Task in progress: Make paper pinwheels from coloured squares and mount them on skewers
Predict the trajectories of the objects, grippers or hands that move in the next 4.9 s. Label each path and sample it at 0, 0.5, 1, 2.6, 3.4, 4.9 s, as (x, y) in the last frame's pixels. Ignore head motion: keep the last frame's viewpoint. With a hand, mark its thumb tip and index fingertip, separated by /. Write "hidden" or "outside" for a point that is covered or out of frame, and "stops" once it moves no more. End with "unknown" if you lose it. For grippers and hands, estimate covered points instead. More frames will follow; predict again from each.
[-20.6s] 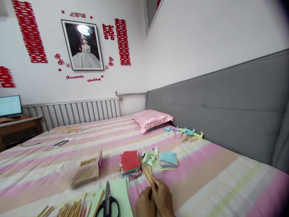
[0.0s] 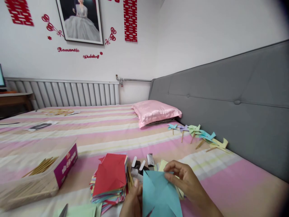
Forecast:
blue paper square: (160, 194) (157, 197) (152, 193) (154, 190) (149, 184) (154, 196)
right hand: (165, 174)/(165, 173) (159, 180)/(160, 177) (171, 165)/(171, 165) (161, 170)/(160, 174) (160, 195)/(157, 196) (162, 195)/(167, 195)

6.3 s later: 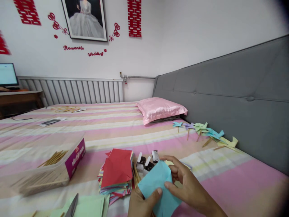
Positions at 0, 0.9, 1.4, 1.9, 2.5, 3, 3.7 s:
blue paper square: (160, 188) (141, 180) (143, 181) (141, 178) (143, 176) (144, 176) (145, 178)
left hand: (161, 187)/(162, 182) (143, 176)/(139, 173) (146, 176)/(143, 176) unknown
right hand: (166, 185)/(160, 160) (162, 194)/(153, 189) (155, 197)/(151, 195) (152, 184)/(154, 189) (154, 179)/(157, 184) stops

